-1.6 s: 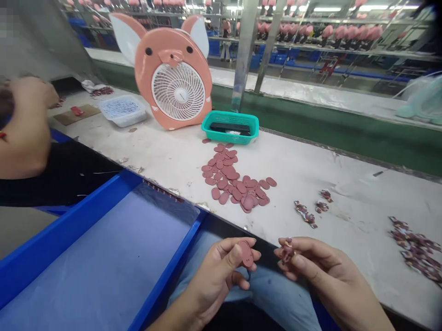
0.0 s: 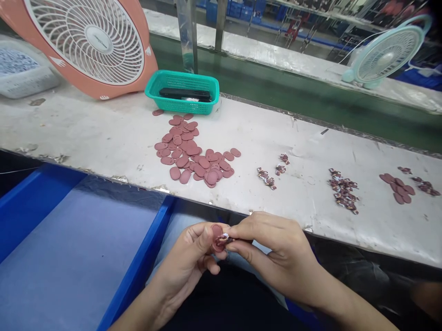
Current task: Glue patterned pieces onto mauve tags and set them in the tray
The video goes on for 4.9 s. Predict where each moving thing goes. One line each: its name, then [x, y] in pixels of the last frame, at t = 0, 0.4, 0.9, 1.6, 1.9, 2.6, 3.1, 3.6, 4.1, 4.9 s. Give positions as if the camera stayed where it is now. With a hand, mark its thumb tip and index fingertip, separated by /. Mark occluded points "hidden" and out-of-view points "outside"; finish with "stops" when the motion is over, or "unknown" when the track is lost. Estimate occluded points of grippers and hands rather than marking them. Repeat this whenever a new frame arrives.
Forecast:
mauve oval tag: [217, 237] [217, 238] [216, 237] [214, 259] [213, 244] [210, 232] [207, 229] [207, 227] [206, 209] hidden
small patterned piece: [224, 239] [224, 241] [222, 244] [224, 287] [221, 263] [216, 242] [212, 233] [212, 232] [194, 220] hidden
left hand: [219, 227]/[227, 240] [219, 229]/[226, 240] [218, 227]/[225, 232] [215, 259]/[224, 249] [217, 242]/[223, 237] [212, 225]/[220, 226] [203, 221]/[214, 222] [198, 219]/[211, 226] [208, 222]/[203, 219] [150, 193]/[147, 194]
right hand: [232, 244]/[222, 239] [232, 244]/[222, 240] [230, 247]/[220, 244] [236, 281]/[221, 277] [230, 261]/[220, 255] [223, 243]/[214, 241] [219, 249]/[217, 212] [218, 236]/[208, 225] [208, 221]/[204, 216] [222, 225]/[212, 226]

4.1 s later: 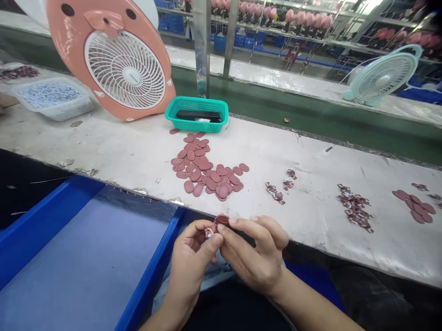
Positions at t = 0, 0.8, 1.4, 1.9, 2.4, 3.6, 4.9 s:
mauve oval tag: [198, 189] [198, 189] [198, 189] [188, 189] hidden [220, 239] [219, 229]
translucent glue bottle: [309, 161] [309, 161] [309, 161] [309, 166] [298, 159] [264, 236] [306, 261]
left hand: [224, 234]/[217, 232] [162, 205]/[159, 205] [155, 201]/[152, 203] [206, 203]/[203, 192] [208, 214]/[216, 207] [223, 243]/[225, 230] [217, 228]/[222, 218]
right hand: [223, 234]/[220, 228] [235, 238]/[226, 238] [257, 222]/[256, 219] [299, 170]/[324, 165] [294, 154]/[298, 154] [259, 240]/[262, 220] [312, 271]/[291, 237]

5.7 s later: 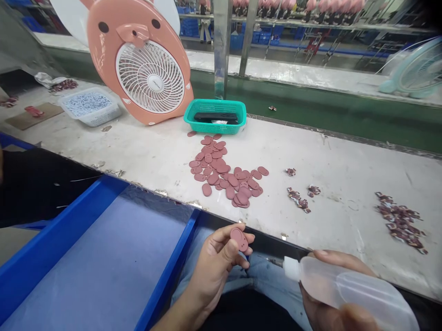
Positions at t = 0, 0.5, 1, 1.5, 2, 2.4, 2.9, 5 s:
mauve oval tag: [239, 240] [230, 235] [231, 250] [256, 236] [259, 237] [258, 239] [258, 240] hidden
translucent glue bottle: [349, 292] [330, 278] [358, 314] [354, 277] [338, 273] [337, 276] [339, 279] [341, 172]
left hand: [238, 236]/[242, 226] [230, 232]/[235, 223] [230, 246]/[238, 234] [254, 235]/[257, 224] [259, 237]/[261, 226] stops
right hand: [355, 304]/[322, 257] [328, 285]/[305, 247] [364, 327]/[325, 268] [362, 294]/[333, 248] [339, 286]/[320, 246] [334, 284]/[316, 248] [324, 285]/[315, 249] [266, 100]/[269, 98]

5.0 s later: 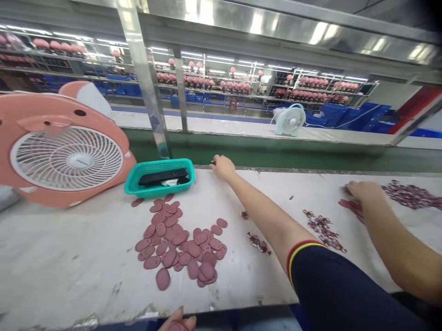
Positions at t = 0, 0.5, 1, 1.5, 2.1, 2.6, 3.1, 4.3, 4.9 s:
small patterned piece: [213, 162] [227, 195] [266, 284] outside outside outside outside outside outside
right hand: [209, 161]/[211, 158] [210, 154]/[209, 156] [271, 289]/[262, 274] outside outside outside outside outside outside

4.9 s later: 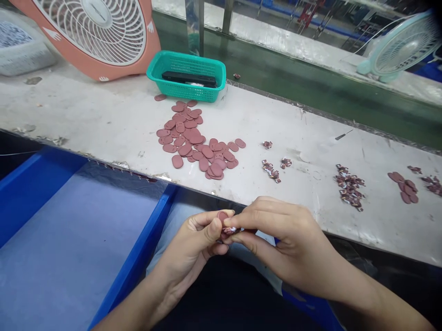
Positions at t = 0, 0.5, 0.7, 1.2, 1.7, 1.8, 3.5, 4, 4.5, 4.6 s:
mauve oval tag: [223, 222] [217, 222] [214, 221] [209, 203] [165, 191] [134, 194] hidden hidden hidden hidden
small patterned piece: [231, 230] [224, 226] [220, 223] [211, 214] [158, 201] [123, 200] hidden hidden hidden hidden
small patterned piece: [237, 76] [237, 76] [237, 76] [237, 76] [237, 76] [237, 76] [288, 81] hidden hidden hidden
small patterned piece: hidden hidden hidden hidden hidden hidden hidden [206, 59] [222, 83] [225, 87]
left hand: [226, 219]/[233, 225] [216, 215]/[225, 221] [210, 215]/[222, 220] [188, 205]/[207, 202] [153, 199]/[155, 204] [130, 195]/[132, 199] unknown
right hand: [239, 234]/[225, 228] [229, 239]/[220, 209] [228, 231]/[218, 213] [219, 218]/[209, 211] [176, 231]/[165, 223] [186, 225]/[175, 223] [278, 79]/[284, 78] [205, 59]/[209, 57] [240, 85]/[244, 88] [246, 94]/[249, 97]

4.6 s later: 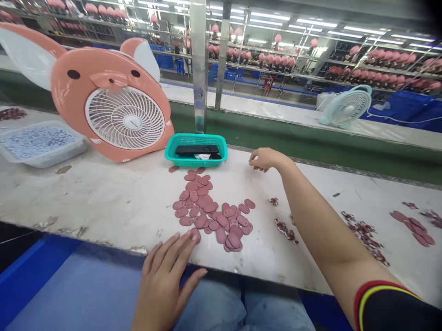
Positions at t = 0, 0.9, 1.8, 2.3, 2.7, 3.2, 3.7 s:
mauve oval tag: [195, 236] [256, 288] [243, 326] outside [224, 326] [237, 324] outside
translucent glue bottle: [317, 203] [317, 203] [317, 203] [327, 204] [334, 252] [348, 311] hidden
small patterned piece: [228, 152] [273, 202] stops
left hand: [195, 269]/[196, 242] [255, 295]/[261, 290] outside/[247, 310] outside/[229, 308] [221, 329]/[226, 299] [236, 328]/[239, 296] outside/[255, 307]
right hand: [248, 158]/[250, 159] [264, 300]/[259, 295] [316, 223]/[343, 218] [308, 198]/[315, 199] [320, 256]/[321, 231] [356, 322]/[321, 279] unknown

